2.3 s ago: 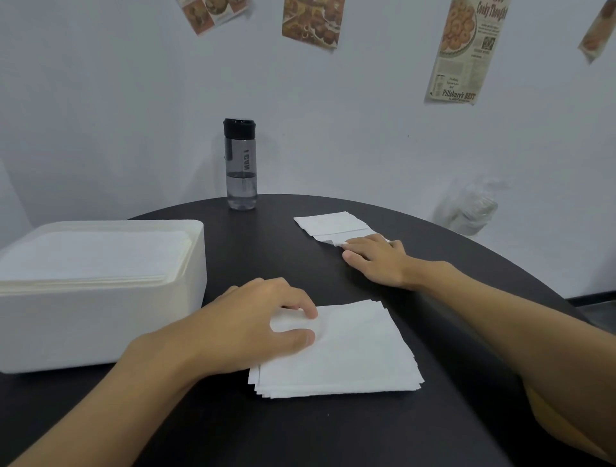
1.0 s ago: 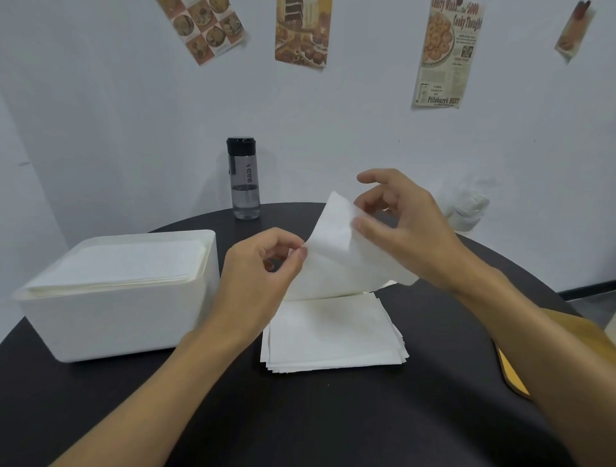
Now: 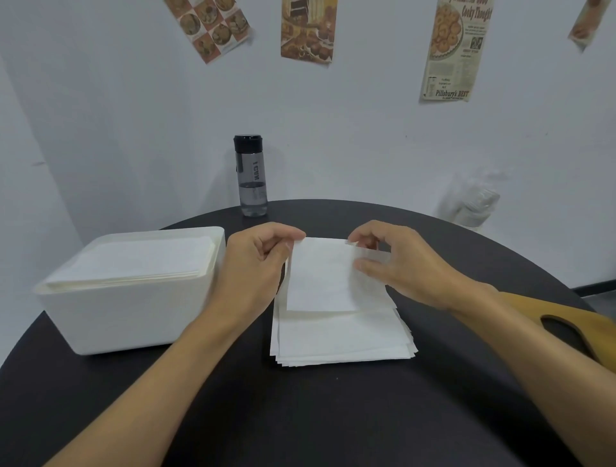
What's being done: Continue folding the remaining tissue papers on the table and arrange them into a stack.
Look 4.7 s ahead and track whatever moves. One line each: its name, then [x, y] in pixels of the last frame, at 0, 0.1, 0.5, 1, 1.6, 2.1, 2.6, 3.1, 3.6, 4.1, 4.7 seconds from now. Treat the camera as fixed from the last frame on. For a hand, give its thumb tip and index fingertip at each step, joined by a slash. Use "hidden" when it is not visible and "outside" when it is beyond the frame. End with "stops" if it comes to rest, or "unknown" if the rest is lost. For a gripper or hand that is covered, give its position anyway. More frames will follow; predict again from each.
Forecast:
white tissue sheet: [332, 275] [335, 272] [336, 252] [346, 312] [346, 329] [346, 329] [346, 329] hidden hidden hidden hidden
white tissue sheet: hidden hidden [293, 288] [293, 288] [318, 277] [329, 250] [341, 262] [343, 320] [353, 330] stops
white tissue sheet: hidden hidden [351, 276] [351, 276] [351, 276] [351, 276] [351, 276] [351, 276] [351, 276] [350, 273] [341, 252]
left hand: [285, 240]/[303, 233] [280, 236]/[298, 228] [299, 227]/[301, 233] [305, 271]/[301, 240] [294, 271]/[302, 276] [283, 255]/[302, 230] [291, 233]/[270, 201] [306, 263]/[303, 235] [342, 330]/[348, 317] [341, 331]/[347, 316] [304, 242]/[269, 227]
right hand: [356, 261]/[348, 246] [361, 250]/[354, 248] [364, 233]/[357, 235] [365, 278]/[359, 265] [361, 270]/[356, 280] [358, 270]/[350, 254] [370, 243]/[366, 238] [359, 296]/[353, 279] [375, 277]/[391, 260] [386, 273]/[382, 275] [377, 246]/[381, 249]

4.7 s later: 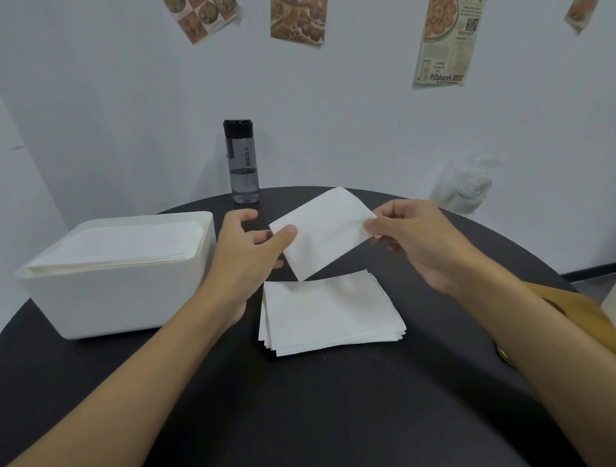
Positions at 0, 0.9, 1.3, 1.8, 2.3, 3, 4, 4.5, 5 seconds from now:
white tissue sheet: [324, 231] [334, 307] hidden hidden hidden hidden hidden hidden hidden
stack of white tissues: [330, 314] [332, 319] [331, 323] [325, 271] [312, 242] [322, 247] [327, 256] [324, 256] [332, 222]
left hand: [292, 226]/[258, 211] [329, 309]/[320, 269] [333, 319]/[319, 303] [325, 265]/[313, 247] [314, 229]/[286, 199] [322, 249]/[297, 209] [306, 248]/[267, 211] [293, 246]/[281, 226] [318, 211]/[276, 166]
right hand: [366, 229]/[369, 232] [350, 313]/[346, 261] [350, 311]/[340, 253] [354, 229]/[372, 189] [327, 242]/[331, 209] [332, 247]/[339, 205] [344, 263]/[339, 239] [346, 251]/[352, 231] [335, 226]/[334, 207]

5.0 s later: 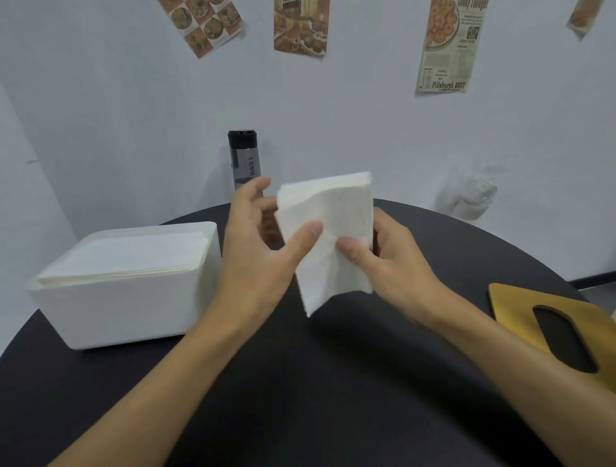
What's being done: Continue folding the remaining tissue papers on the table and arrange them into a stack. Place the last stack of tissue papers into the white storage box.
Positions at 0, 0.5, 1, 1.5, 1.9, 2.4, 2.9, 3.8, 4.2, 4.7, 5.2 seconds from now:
stack of white tissues: [328, 239] [324, 265] [327, 254] [193, 197] [171, 238] [177, 244] [175, 253] [340, 260] [357, 251] [334, 233] [334, 233]
white storage box: [127, 286] [127, 286] [127, 286] [127, 286] [127, 286] [127, 286] [155, 291] [341, 299] [346, 294] [310, 263] [310, 263]
left hand: [320, 222]/[278, 178] [330, 243]/[300, 220] [311, 230]/[298, 217] [110, 193]/[94, 193] [56, 230]/[52, 225] [88, 254]/[108, 242] [102, 260]/[115, 243] [314, 269]/[318, 252] [348, 265]/[344, 245] outside outside
right hand: [337, 236]/[336, 217] [328, 264]/[327, 228] [338, 246]/[333, 226] [211, 185]/[221, 176] [173, 218]/[177, 214] [170, 241]/[167, 210] [159, 267]/[168, 242] [358, 278]/[351, 249] [391, 274]/[390, 244] outside outside

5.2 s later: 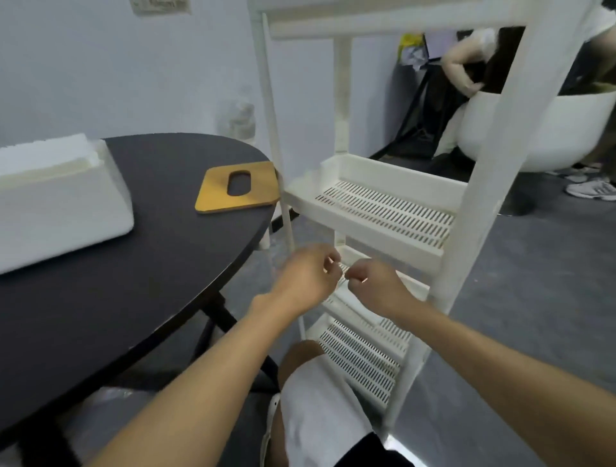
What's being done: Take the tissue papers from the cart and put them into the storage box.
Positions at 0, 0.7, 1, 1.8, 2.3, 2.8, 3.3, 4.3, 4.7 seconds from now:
white folded tissue paper: [354, 302] [354, 302] [354, 302] [359, 293] [361, 278] [329, 266] [332, 288] outside outside
left hand: [336, 265]/[337, 261] [330, 302]/[326, 292] [332, 308]/[323, 304] [332, 304]/[323, 301] [333, 295]/[331, 297] [327, 267]/[333, 270] [329, 259]/[322, 255] outside outside
right hand: [354, 282]/[346, 286] [346, 301]/[358, 287] [352, 311]/[360, 301] [362, 306]/[365, 314] [375, 277]/[376, 284] [343, 281]/[342, 287] [341, 265]/[347, 278] [41, 93]/[39, 90] [66, 135]/[59, 144]

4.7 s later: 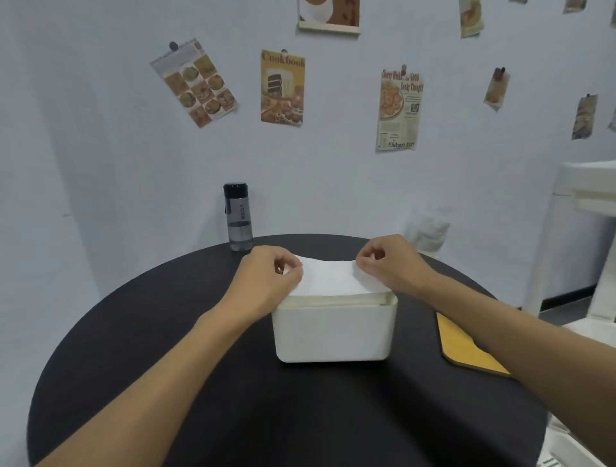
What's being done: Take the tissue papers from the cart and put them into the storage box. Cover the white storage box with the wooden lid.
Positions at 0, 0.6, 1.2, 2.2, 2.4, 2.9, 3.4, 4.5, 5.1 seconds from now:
white folded tissue paper: [332, 277] [335, 286] [343, 287] [366, 302] stops
wooden lid with slot: [474, 345] [474, 345] [474, 345] [464, 330] [461, 329] [445, 265] [350, 270] [335, 272] [329, 273]
left hand: [299, 267]/[304, 269] [318, 290]/[337, 286] [341, 306]/[342, 289] [345, 313]/[350, 292] [345, 313]/[350, 293] [347, 314]/[351, 292] [307, 288]/[306, 275] [282, 279]/[288, 261] [269, 254]/[267, 241]
right hand: [357, 259]/[356, 268] [348, 290]/[341, 286] [362, 283]/[359, 282] [422, 335]/[456, 339] [432, 345]/[459, 339] [450, 296]/[454, 275] [373, 305]/[352, 292] [359, 300]/[340, 293] [352, 300]/[334, 294]

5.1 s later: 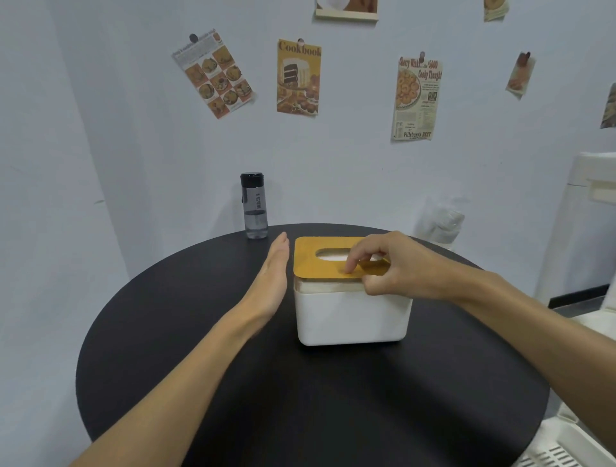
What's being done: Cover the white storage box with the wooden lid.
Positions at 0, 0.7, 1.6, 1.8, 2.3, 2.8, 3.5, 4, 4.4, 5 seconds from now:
white storage box: [352, 307] [352, 307] [352, 307] [352, 307] [352, 309] [354, 312] [347, 321] [353, 320] [355, 320] [360, 318]
white folded tissue paper: [335, 283] [335, 283] [335, 283] [335, 283] [335, 283] [346, 271] [359, 283] [361, 279] [359, 276] [353, 270]
wooden lid with slot: [342, 257] [346, 267] [347, 269] [346, 269] [345, 269] [348, 272] [356, 281] [362, 280] [361, 280] [354, 276]
left hand: [285, 239]/[283, 228] [309, 263]/[296, 243] [309, 265]/[310, 243] [313, 267]/[309, 244] [308, 263]/[288, 250] [321, 272]/[312, 259] [316, 274]/[313, 269] [310, 275]/[323, 266] [321, 278]/[323, 268] [317, 271]/[333, 260]
right hand: [363, 283]/[347, 277] [372, 262]/[373, 238] [375, 266]/[373, 247] [373, 267]/[372, 246] [368, 269]/[384, 244] [385, 263]/[390, 240] [364, 293]/[391, 256] [375, 292]/[393, 255] [384, 290]/[382, 262] [347, 297]/[352, 291]

